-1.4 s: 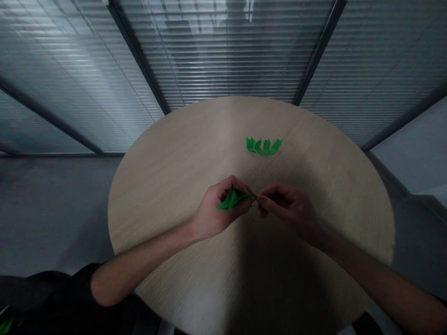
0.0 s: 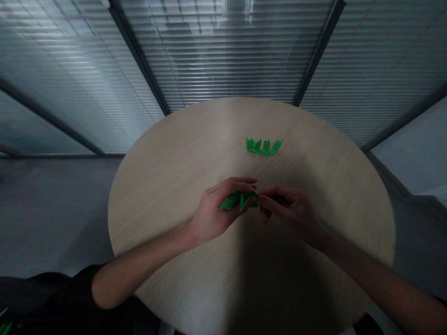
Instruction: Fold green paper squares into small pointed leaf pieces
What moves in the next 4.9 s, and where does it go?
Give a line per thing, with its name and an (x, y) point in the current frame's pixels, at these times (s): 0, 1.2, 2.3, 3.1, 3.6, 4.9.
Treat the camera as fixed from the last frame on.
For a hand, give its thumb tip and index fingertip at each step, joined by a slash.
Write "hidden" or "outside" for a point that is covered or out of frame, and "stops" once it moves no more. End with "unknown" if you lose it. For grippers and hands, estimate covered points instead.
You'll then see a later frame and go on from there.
folded green paper square: (240, 200) (246, 199) (256, 201) (258, 199) (252, 193) (255, 200)
left hand: (252, 203)/(255, 194) (251, 204)/(260, 190) (253, 208)/(269, 190) (253, 207)/(267, 188) (247, 203)/(244, 193) (250, 198)/(250, 195)
right hand: (257, 198)/(257, 203) (258, 197)/(259, 203) (257, 200)/(255, 201) (258, 199)/(257, 198) (257, 195)/(254, 192) (264, 202)/(257, 195)

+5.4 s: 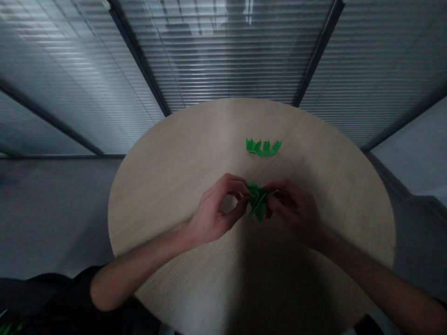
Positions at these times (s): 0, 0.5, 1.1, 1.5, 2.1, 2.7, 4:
left hand: (245, 199)/(248, 197) (253, 207)/(254, 204) (249, 204)/(250, 201) (248, 201)/(246, 196) (247, 200)/(248, 199) (248, 206)/(251, 203) (249, 202)/(250, 199)
right hand: (265, 196)/(262, 193) (265, 200)/(263, 196) (264, 203)/(263, 199) (263, 204)/(262, 201) (262, 205)/(260, 201) (260, 207)/(260, 208) (260, 205)/(258, 206)

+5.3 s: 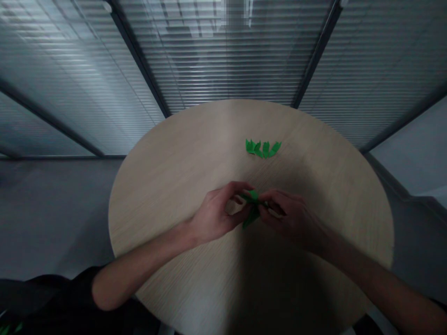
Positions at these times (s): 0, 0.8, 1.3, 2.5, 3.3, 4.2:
folded green paper square: (253, 205) (252, 205) (255, 196) (261, 189) (258, 191) (258, 190)
right hand: (261, 208)/(257, 207) (260, 208)/(256, 207) (269, 189)/(258, 183) (265, 190)/(262, 188) (262, 196)/(261, 197) (259, 204)/(261, 184)

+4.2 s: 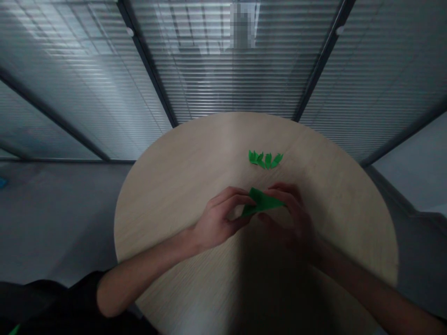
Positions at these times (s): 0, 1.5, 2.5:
folded green paper square: (261, 201) (265, 208) (267, 210)
right hand: (262, 214)/(264, 195) (269, 213)/(266, 211) (265, 213)/(264, 213)

